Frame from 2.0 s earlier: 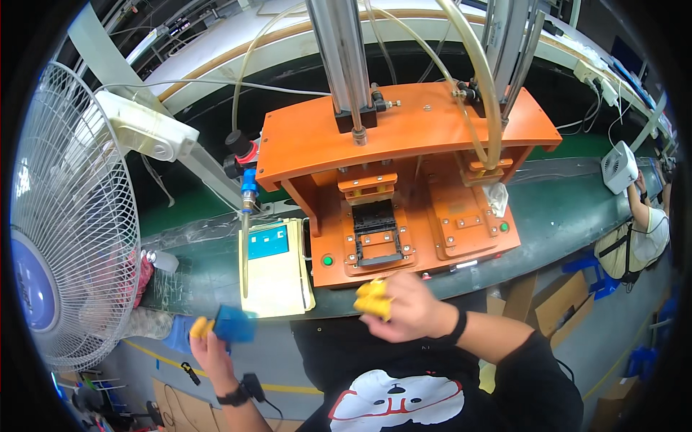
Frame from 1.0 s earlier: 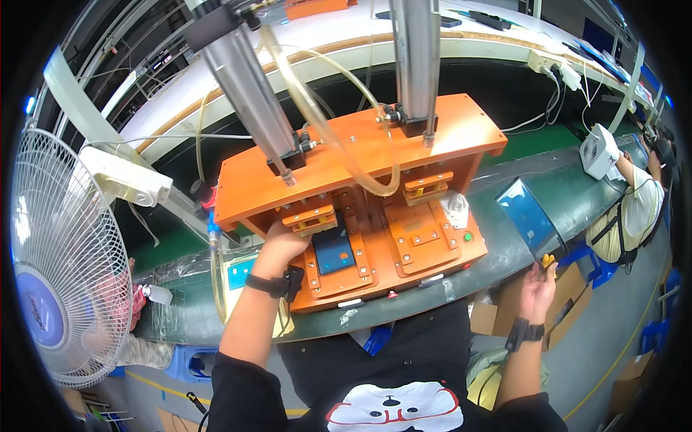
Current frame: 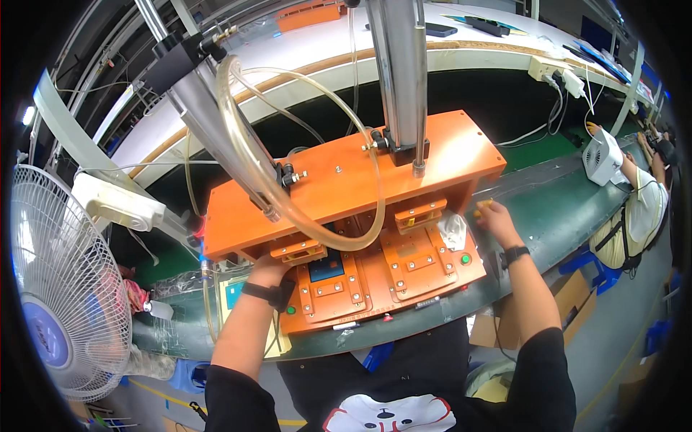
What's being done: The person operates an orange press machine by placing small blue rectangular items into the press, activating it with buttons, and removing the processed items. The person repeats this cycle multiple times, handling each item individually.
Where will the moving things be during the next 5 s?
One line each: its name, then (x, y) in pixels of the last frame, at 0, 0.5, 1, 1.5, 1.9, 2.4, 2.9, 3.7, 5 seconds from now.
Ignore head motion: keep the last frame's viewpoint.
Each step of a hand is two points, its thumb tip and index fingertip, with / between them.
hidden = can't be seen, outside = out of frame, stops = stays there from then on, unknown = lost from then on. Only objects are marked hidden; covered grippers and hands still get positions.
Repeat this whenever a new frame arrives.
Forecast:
left hand: (306, 243)/(304, 234) (314, 296)/(310, 274) outside (314, 398)/(324, 380) (295, 352)/(296, 341) (306, 312)/(303, 295) (299, 306)/(288, 284) (300, 308)/(280, 283) (287, 305)/(276, 284)
right hand: (480, 204)/(478, 207) (399, 417)/(392, 404) outside (380, 375)/(376, 369) (362, 431)/(357, 425) outside outside/(376, 426) outside/(370, 431) (354, 427)/(348, 418)

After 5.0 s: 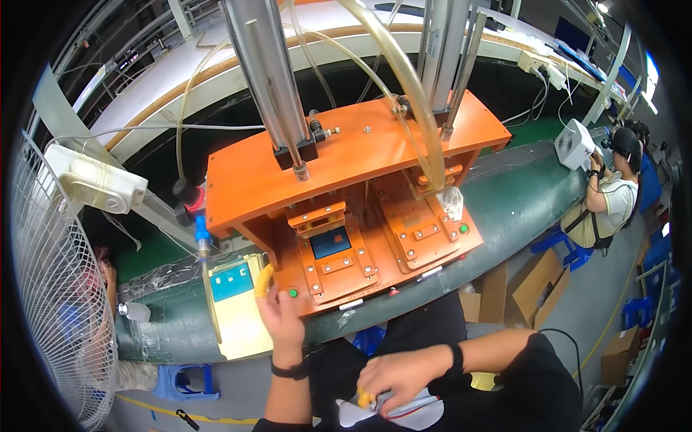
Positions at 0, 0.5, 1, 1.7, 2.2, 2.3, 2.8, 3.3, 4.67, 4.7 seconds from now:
black plastic phone frame: hidden hidden hidden hidden hidden hidden (489, 163) (449, 277) (332, 252) (332, 252)
left hand: (285, 292)/(268, 271) (284, 300)/(273, 283) (290, 302)/(281, 283) (274, 303)/(264, 286) (267, 312)/(260, 297) (269, 311)/(255, 294) (270, 307)/(263, 290) (286, 300)/(275, 281) (293, 309)/(273, 294) (295, 313)/(273, 298)
right hand: (381, 411)/(372, 403) (497, 222)/(493, 215) (483, 225)/(477, 214) (475, 222)/(472, 211) (481, 168)/(479, 155) (481, 160)/(479, 152) (489, 160)/(491, 153) (501, 329)/(497, 326) (349, 332)/(335, 298) (354, 340)/(339, 309)

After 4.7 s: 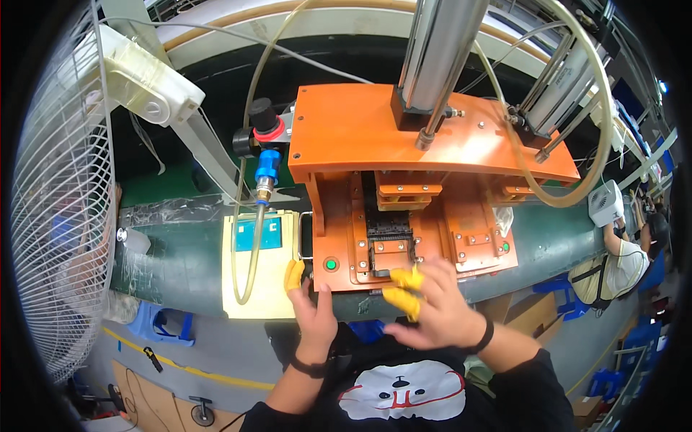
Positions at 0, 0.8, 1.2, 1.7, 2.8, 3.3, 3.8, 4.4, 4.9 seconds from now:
black plastic phone frame: (388, 227) (388, 227) (388, 227) (388, 227) (388, 227) (388, 227) (388, 227) (498, 284) (545, 263)
blue film piece: (257, 233) (257, 233) (257, 233) (267, 263) (368, 326) (420, 336) (387, 325) (369, 258) (371, 212)
yellow backing sheet: (258, 270) (258, 270) (258, 270) (267, 289) (449, 301) (471, 402) hidden hidden hidden
left hand: (324, 284)/(302, 262) (297, 315)/(276, 289) (266, 308)/(262, 301) (271, 325)/(266, 320) (313, 326)/(318, 310) (379, 326)/(382, 313) (366, 321)/(368, 312) (349, 222)/(350, 211) (342, 188)/(337, 175)
right hand: (389, 329)/(389, 293) (367, 347)/(373, 336) (356, 345)/(358, 332) (325, 339)/(315, 332) (474, 307)/(469, 304) (475, 414)/(473, 416) (429, 301)/(438, 271) (555, 280)/(545, 271) (565, 304)/(560, 297)

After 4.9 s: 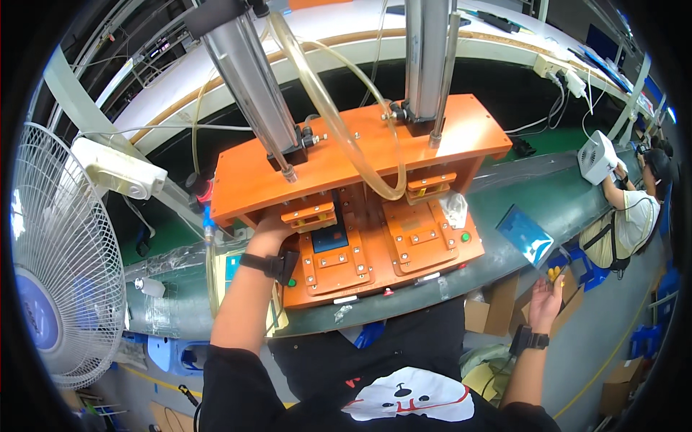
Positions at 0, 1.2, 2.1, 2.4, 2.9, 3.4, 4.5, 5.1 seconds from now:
black plastic phone frame: (530, 240) (496, 148) hidden hidden hidden hidden hidden hidden
black plastic phone frame: hidden hidden hidden hidden (545, 227) (349, 279) (326, 247) (328, 252)
left hand: (296, 217)/(294, 207) (313, 292)/(305, 264) (329, 290)/(308, 261) (332, 288)/(312, 259) (334, 290)/(314, 259) (329, 292)/(309, 259) (327, 299)/(307, 261) (307, 316)/(292, 290)
right hand: (563, 277)/(557, 271) (489, 170)/(482, 172) (489, 161)/(493, 155) (502, 160)/(504, 153) (579, 241)/(576, 230) (385, 347)/(386, 343) (336, 297)/(335, 261) (332, 353)/(328, 337)

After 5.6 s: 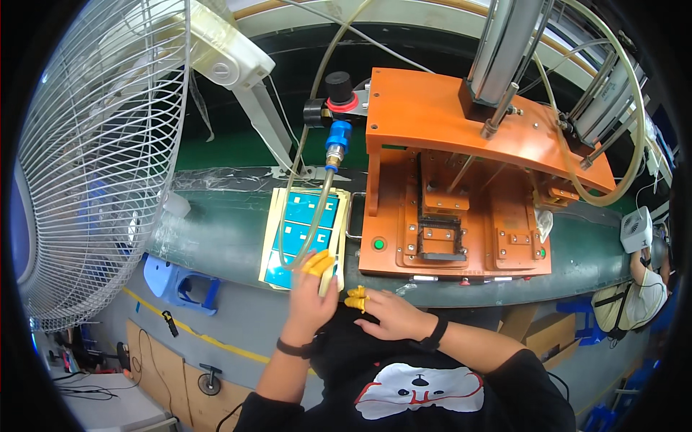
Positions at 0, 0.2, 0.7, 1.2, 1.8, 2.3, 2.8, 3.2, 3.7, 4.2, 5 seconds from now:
blue film piece: hidden hidden hidden hidden hidden (550, 264) (557, 220) hidden hidden hidden hidden
black plastic phone frame: (441, 224) (441, 224) (441, 224) (441, 224) (447, 216) (554, 269) (559, 229) hidden hidden hidden hidden
blue film piece: (283, 271) (283, 271) (305, 272) (219, 252) (407, 302) (414, 224) (418, 200) (423, 201) (439, 208) stops
left hand: (338, 283)/(330, 262) (316, 294)/(308, 273) (312, 283)/(302, 265) (207, 262)/(203, 250) (376, 273)/(384, 244) (403, 187)/(403, 178) (409, 175)/(405, 161) (416, 179)/(411, 165) (426, 209)/(421, 185) (360, 250)/(352, 229) (362, 255)/(358, 231)
right hand: (359, 325)/(354, 306) (343, 314)/(339, 284) (343, 307)/(338, 276) (342, 327)/(332, 306) (460, 252)/(469, 248) (589, 288)/(585, 280) (570, 263)/(565, 259) (543, 190)/(539, 189) (549, 241)/(545, 238) (539, 256)/(545, 239) (551, 260)/(545, 244)

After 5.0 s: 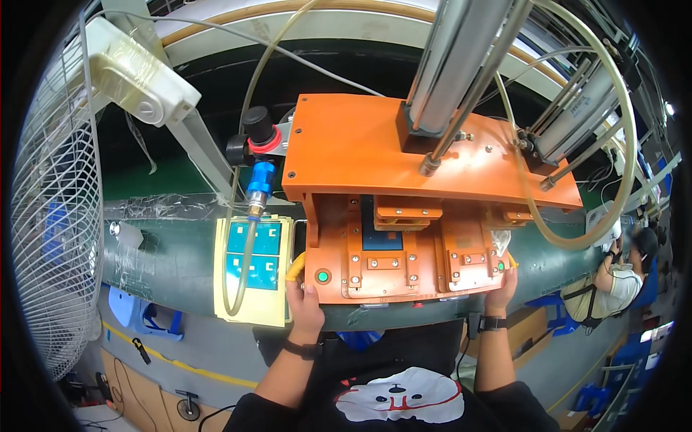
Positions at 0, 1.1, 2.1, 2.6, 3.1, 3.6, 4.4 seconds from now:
black phone frame with blue film: hidden hidden (173, 162) (161, 177) (163, 228) stops
left hand: (310, 283)/(304, 259) (306, 283)/(298, 260) (196, 183)/(184, 171) (164, 198)/(163, 197) (176, 270)/(171, 263) (184, 258)/(176, 248) (222, 227)/(204, 203)
right hand: (511, 268)/(504, 252) (512, 269)/(509, 257) (518, 273)/(521, 257) (520, 274)/(514, 258) (514, 266)/(508, 251) (509, 266)/(505, 251) (517, 271)/(511, 254)

